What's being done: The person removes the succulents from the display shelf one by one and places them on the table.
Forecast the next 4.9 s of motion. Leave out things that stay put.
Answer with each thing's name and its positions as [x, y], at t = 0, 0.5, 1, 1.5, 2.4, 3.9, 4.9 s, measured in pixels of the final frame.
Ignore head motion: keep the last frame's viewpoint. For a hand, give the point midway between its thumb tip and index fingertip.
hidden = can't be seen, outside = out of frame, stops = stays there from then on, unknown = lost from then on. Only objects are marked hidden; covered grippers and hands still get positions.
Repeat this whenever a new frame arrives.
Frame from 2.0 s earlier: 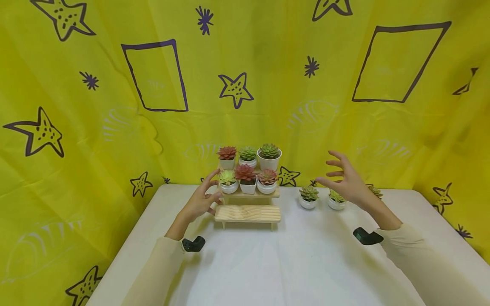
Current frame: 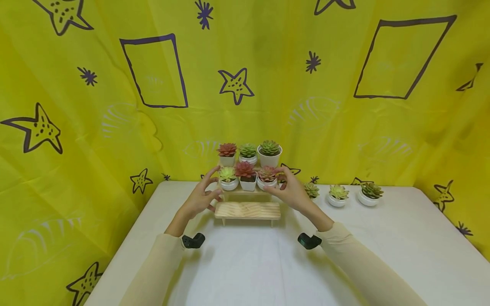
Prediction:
pink succulent in round white pot: [267, 178] [267, 178] [268, 178] [270, 178] [293, 193] [313, 219] [315, 219]
right hand: [272, 181] [272, 181] [272, 180] [274, 180] [298, 196] [319, 221] [320, 222]

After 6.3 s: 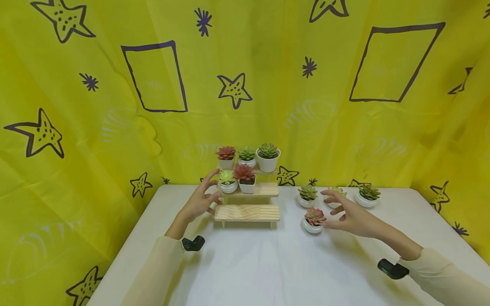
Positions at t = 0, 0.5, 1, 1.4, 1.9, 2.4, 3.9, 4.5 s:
right hand: [326, 208] [311, 195] [288, 187] [269, 184] [258, 182] [254, 182] [255, 182] [258, 179]

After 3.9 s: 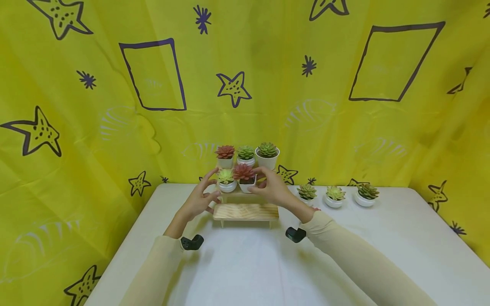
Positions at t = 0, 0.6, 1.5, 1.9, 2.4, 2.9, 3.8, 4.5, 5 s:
red succulent in square white pot: [246, 178] [248, 174] [285, 182] [311, 185] [338, 191] [346, 199] [345, 214] stops
right hand: [254, 181] [257, 178] [294, 186] [319, 189] [346, 195] [353, 203] [352, 218] stops

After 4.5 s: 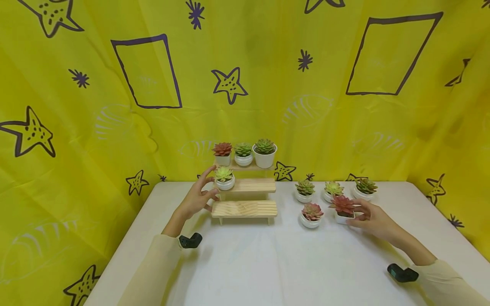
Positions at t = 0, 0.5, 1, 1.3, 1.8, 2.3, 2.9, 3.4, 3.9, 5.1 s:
right hand: [351, 213] [351, 213] [350, 213] [351, 211] [356, 196] [355, 185] [333, 176] [310, 171] [282, 170] [236, 176]

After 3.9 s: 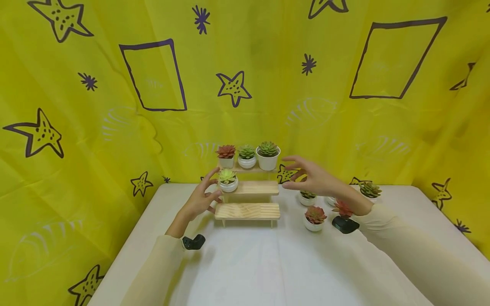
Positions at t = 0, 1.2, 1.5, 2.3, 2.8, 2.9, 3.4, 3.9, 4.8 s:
right hand: [286, 173] [239, 179] [236, 180] [233, 181] [234, 181] [234, 181] [233, 181] [233, 182] [237, 179]

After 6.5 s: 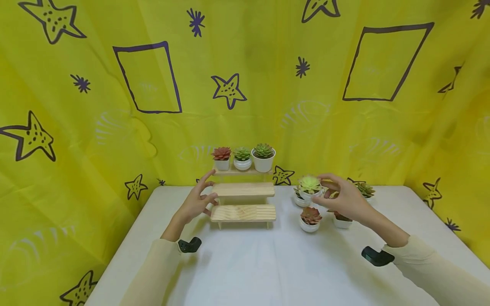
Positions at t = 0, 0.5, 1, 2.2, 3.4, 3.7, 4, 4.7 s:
light green succulent in round white pot: [310, 188] [350, 188] [371, 194] [377, 213] stops
right hand: [318, 189] [359, 189] [379, 197] [387, 216] [388, 216] [388, 216] [389, 214] [386, 191]

